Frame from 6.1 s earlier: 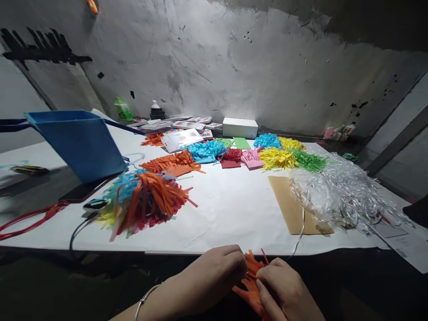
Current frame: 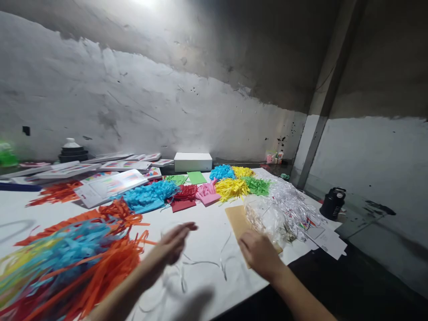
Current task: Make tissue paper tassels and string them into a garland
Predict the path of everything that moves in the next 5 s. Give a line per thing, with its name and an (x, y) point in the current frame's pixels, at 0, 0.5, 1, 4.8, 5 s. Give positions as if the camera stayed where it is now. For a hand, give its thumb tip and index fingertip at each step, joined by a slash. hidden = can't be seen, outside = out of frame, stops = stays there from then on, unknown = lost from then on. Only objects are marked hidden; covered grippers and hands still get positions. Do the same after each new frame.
white ribbon string: (201, 263) (200, 264) (174, 242) (177, 288) (188, 278)
right hand: (243, 239)/(241, 248) (235, 243)/(232, 249) (266, 219)/(269, 223) unknown

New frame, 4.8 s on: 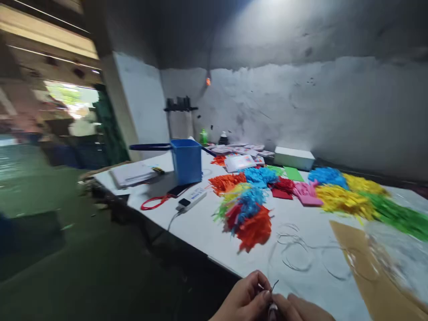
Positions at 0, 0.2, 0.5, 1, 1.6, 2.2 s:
white ribbon string: (296, 251) (303, 251) (306, 252) (302, 249) stops
left hand: (269, 290)/(265, 293) (291, 319)/outside outside outside outside outside

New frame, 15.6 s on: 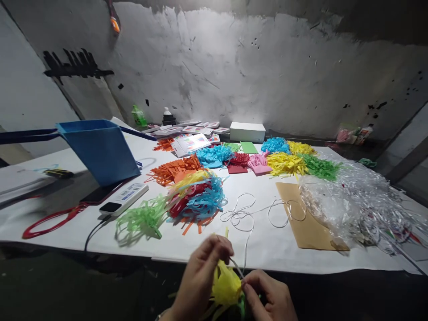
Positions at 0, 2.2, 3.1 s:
white ribbon string: (246, 220) hidden (237, 197)
green tissue tassel: (241, 306) (270, 183) (270, 183)
yellow tissue tassel: (226, 285) (269, 176) (269, 176)
yellow tissue tassel: (187, 183) (181, 165) (175, 172)
left hand: (224, 240)/(226, 252) (177, 158)/(181, 162) (199, 180)/(198, 179)

